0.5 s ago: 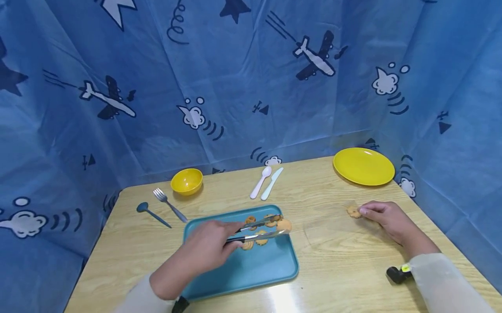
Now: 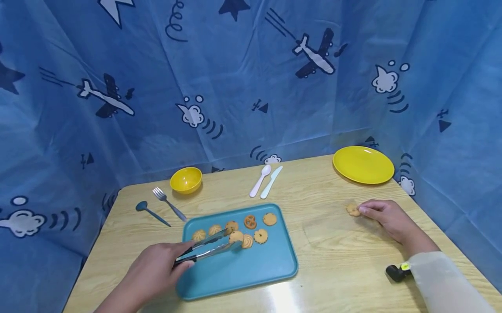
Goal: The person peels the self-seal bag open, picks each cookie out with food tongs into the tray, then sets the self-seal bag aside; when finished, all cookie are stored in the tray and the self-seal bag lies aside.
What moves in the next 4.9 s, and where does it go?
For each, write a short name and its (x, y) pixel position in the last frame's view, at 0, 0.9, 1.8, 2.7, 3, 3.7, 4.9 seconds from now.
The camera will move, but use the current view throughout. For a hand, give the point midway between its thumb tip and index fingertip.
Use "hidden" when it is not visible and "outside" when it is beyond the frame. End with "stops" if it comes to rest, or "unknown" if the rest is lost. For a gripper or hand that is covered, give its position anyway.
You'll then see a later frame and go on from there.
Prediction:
metal food tongs with black handle: (202, 249) (261, 234) (327, 216) (331, 215) (329, 216) (332, 217) (235, 242)
round golden cookie with dark chips: (236, 237) hidden (226, 246) stops
scalloped golden cookie with dark center: (354, 210) (354, 210) (354, 210) (355, 209) (354, 212) (355, 214) (268, 229)
left hand: (200, 248) (253, 232) (313, 219) (322, 220) (318, 221) (320, 222) (229, 240)

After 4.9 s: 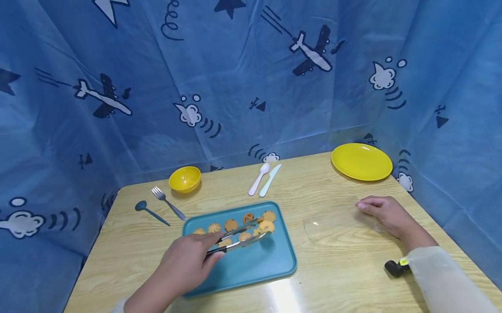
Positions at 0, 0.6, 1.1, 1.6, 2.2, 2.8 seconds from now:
metal food tongs with black handle: (233, 240) (186, 257) (175, 259) (164, 257) (127, 256) (127, 257)
scalloped golden cookie with dark center: (267, 227) (218, 244) (207, 247) stops
left hand: (227, 239) (178, 257) (168, 259) (159, 256) (125, 260) (124, 269)

